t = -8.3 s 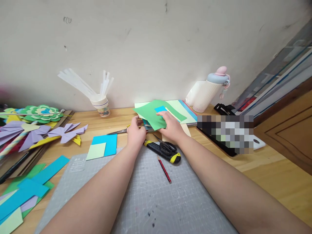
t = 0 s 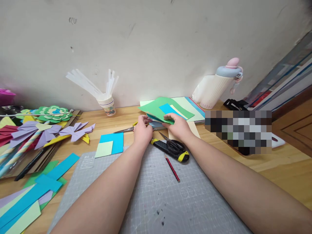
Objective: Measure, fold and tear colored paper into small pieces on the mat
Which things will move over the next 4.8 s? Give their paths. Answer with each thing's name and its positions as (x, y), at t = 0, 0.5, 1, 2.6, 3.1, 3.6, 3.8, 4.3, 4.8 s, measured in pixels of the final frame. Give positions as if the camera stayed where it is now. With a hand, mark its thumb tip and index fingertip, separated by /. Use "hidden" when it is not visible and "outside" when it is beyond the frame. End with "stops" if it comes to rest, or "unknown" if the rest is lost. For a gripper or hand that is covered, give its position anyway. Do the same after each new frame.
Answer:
left hand: (149, 128)/(149, 117) (149, 128)/(151, 114) (148, 128)/(149, 119) (148, 126)/(149, 118) (144, 127)/(149, 124) (145, 127)/(150, 127) (145, 127)/(150, 127) (147, 127)/(153, 120) (145, 128)/(151, 123)

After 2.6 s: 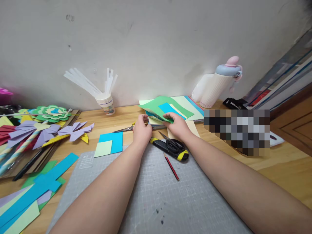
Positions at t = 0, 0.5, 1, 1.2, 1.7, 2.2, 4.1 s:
stack of colored paper: (174, 110) (174, 110) (173, 110) (173, 110) (173, 110) (173, 109) (149, 111)
left hand: (148, 126)/(148, 117) (143, 127)/(148, 123) (144, 127)/(149, 126) (145, 126)/(149, 126) (146, 126)/(152, 119) (145, 127)/(150, 123) (136, 110)/(134, 109)

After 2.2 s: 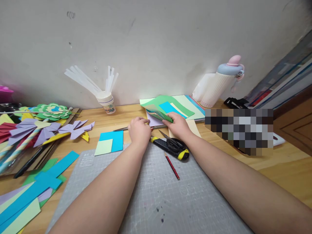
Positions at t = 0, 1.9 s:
stack of colored paper: (174, 109) (150, 110)
left hand: (145, 126)/(151, 122) (137, 109)/(134, 108)

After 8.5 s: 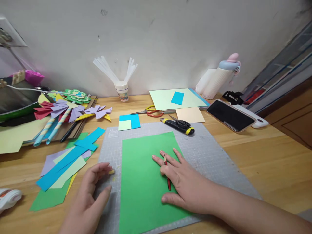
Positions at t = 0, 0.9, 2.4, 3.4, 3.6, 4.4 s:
large green paper sheet: (152, 179) (152, 179) (139, 181) (143, 183) stops
red pencil: (167, 173) (167, 175) (174, 152) (170, 156) (170, 157) (173, 155)
left hand: (110, 183)/(107, 168) (103, 193)/(112, 172) (95, 211)/(98, 195) outside outside outside
right hand: (161, 202)/(163, 181) (162, 200)/(164, 181) (161, 159)/(171, 153) (155, 166)/(169, 156) (154, 166)/(169, 156) (159, 166)/(171, 155)

